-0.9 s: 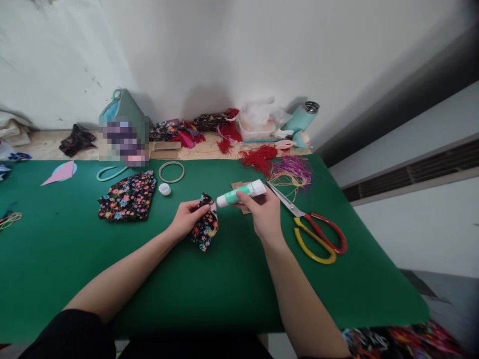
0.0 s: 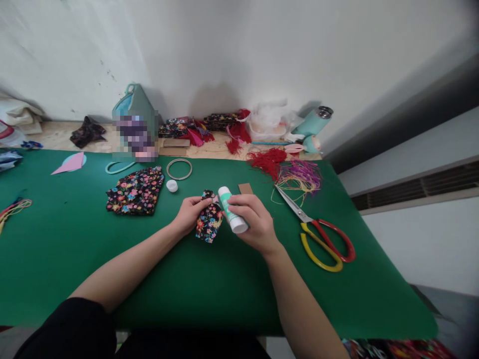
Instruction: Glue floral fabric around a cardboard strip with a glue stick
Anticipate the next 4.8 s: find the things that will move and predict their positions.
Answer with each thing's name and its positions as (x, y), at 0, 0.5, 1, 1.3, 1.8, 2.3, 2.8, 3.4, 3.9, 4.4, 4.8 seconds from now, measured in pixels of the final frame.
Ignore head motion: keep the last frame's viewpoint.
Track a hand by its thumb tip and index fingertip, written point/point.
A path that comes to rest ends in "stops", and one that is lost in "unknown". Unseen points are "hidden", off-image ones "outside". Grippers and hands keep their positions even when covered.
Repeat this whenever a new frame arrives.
white and green glue stick: (232, 210) (228, 212) (239, 204) (235, 208) (240, 203) (240, 204) (242, 203) stops
right hand: (229, 214)/(225, 211) (226, 216)/(221, 218) (231, 208)/(241, 203) (229, 212)/(237, 209) (234, 208)/(243, 201) (234, 209)/(243, 202) (236, 209)/(245, 200) (236, 208)/(243, 201) (239, 202)/(249, 194) (238, 205)/(248, 197) (237, 206)/(246, 198)

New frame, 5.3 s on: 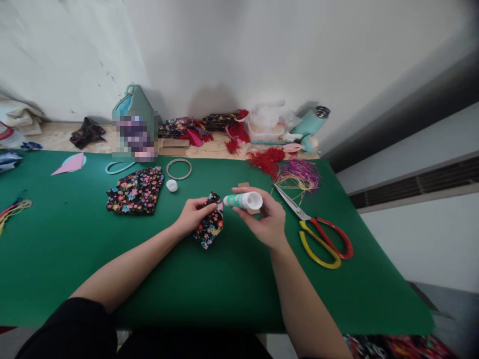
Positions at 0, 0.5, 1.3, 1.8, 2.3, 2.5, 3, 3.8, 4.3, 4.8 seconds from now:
white and green glue stick: (242, 200) (237, 205) (237, 204) (240, 200) (246, 195) (261, 191) (282, 179) (273, 182) stops
right hand: (235, 208)/(240, 191) (234, 210)/(229, 199) (233, 209)/(229, 196) (233, 209)/(238, 190) (239, 200)/(245, 183) (252, 191)/(269, 181) (294, 177)/(277, 179) (262, 187)/(269, 180) (276, 180)/(297, 170) (222, 211)/(233, 187)

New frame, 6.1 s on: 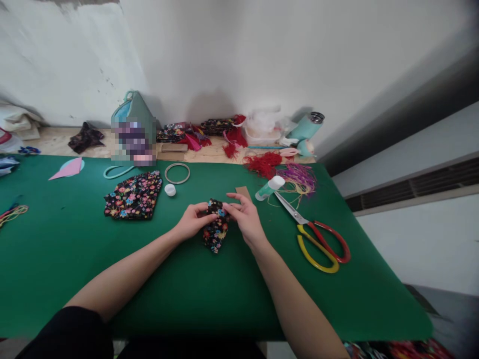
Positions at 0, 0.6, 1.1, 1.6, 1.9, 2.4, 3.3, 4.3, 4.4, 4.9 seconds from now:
floral fabric piece with cardboard backing: (215, 226) (215, 228) (215, 227) (213, 227) (215, 227) (214, 227) (214, 225) (211, 214) (213, 216) (214, 221)
left hand: (220, 217)/(222, 212) (220, 218)/(222, 215) (219, 215)/(222, 212) (219, 218)/(222, 216) (219, 217)/(222, 215) (219, 218)/(222, 214) (219, 215)/(221, 210) (211, 203)/(214, 199) (214, 205)/(216, 202) (217, 211)/(218, 208)
right hand: (224, 202)/(227, 194) (219, 207)/(222, 196) (222, 202)/(223, 196) (219, 207)/(221, 194) (220, 205)/(222, 193) (220, 209)/(222, 193) (219, 206)/(222, 198) (212, 221)/(218, 208) (211, 220)/(217, 208) (219, 206)/(228, 196)

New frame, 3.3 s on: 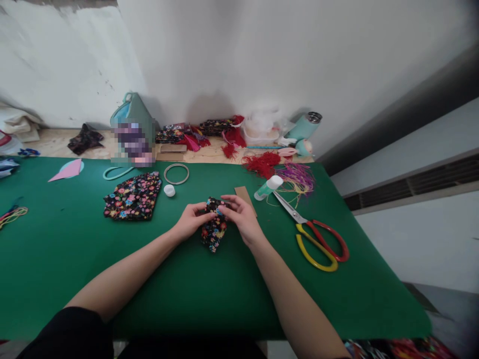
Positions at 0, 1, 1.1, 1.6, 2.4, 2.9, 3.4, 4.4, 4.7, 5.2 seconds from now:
floral fabric piece with cardboard backing: (213, 225) (211, 214) (212, 216) (213, 222) (218, 216) (221, 217) (217, 212) (212, 224) stops
left hand: (218, 215)/(220, 210) (210, 203)/(213, 199) (213, 206)/(215, 202) (216, 211)/(217, 208) (216, 216)/(210, 195) (219, 220)/(217, 213) (204, 213)/(212, 211) (220, 223)/(219, 218) (220, 221)/(219, 216) (218, 211)/(217, 214)
right hand: (218, 206)/(221, 198) (211, 221)/(217, 208) (210, 220)/(216, 208) (218, 206)/(227, 196) (219, 209)/(223, 206) (230, 199)/(231, 205) (219, 210)/(224, 206) (223, 211)/(222, 209) (223, 213)/(218, 212) (221, 214)/(217, 214)

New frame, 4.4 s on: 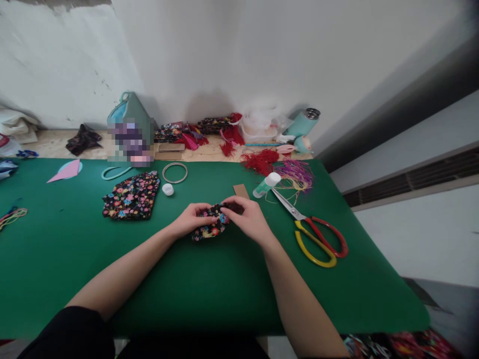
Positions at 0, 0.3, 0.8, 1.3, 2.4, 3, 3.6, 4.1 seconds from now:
white and green glue stick: (266, 184) (266, 184) (266, 184) (266, 184) (266, 184) (266, 184) (258, 189) (237, 201)
left hand: (219, 221)/(218, 216) (219, 219)/(217, 214) (216, 209)/(216, 213) (218, 212)/(216, 217) (218, 211)/(217, 214) (218, 213)/(217, 217) stops
right hand: (222, 209)/(220, 207) (222, 211)/(217, 210) (219, 212)/(215, 212) (220, 205)/(225, 205) (219, 210)/(217, 210) (261, 187)/(287, 174) (252, 190)/(268, 185) (227, 207)/(235, 192)

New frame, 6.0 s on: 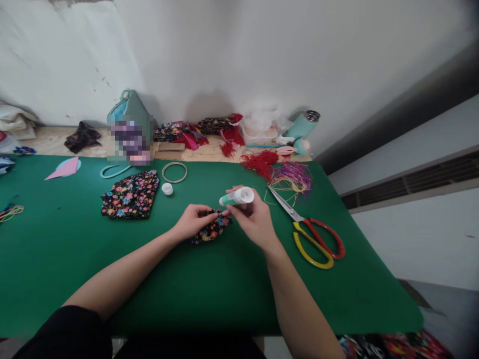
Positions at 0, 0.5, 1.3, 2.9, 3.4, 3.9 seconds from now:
white and green glue stick: (237, 197) (228, 203) (227, 206) (265, 184) (271, 187) (267, 186)
right hand: (228, 206)/(231, 193) (224, 211)/(220, 199) (230, 208)/(223, 197) (257, 189)/(273, 180) (256, 190)/(268, 184) (255, 190)/(267, 179)

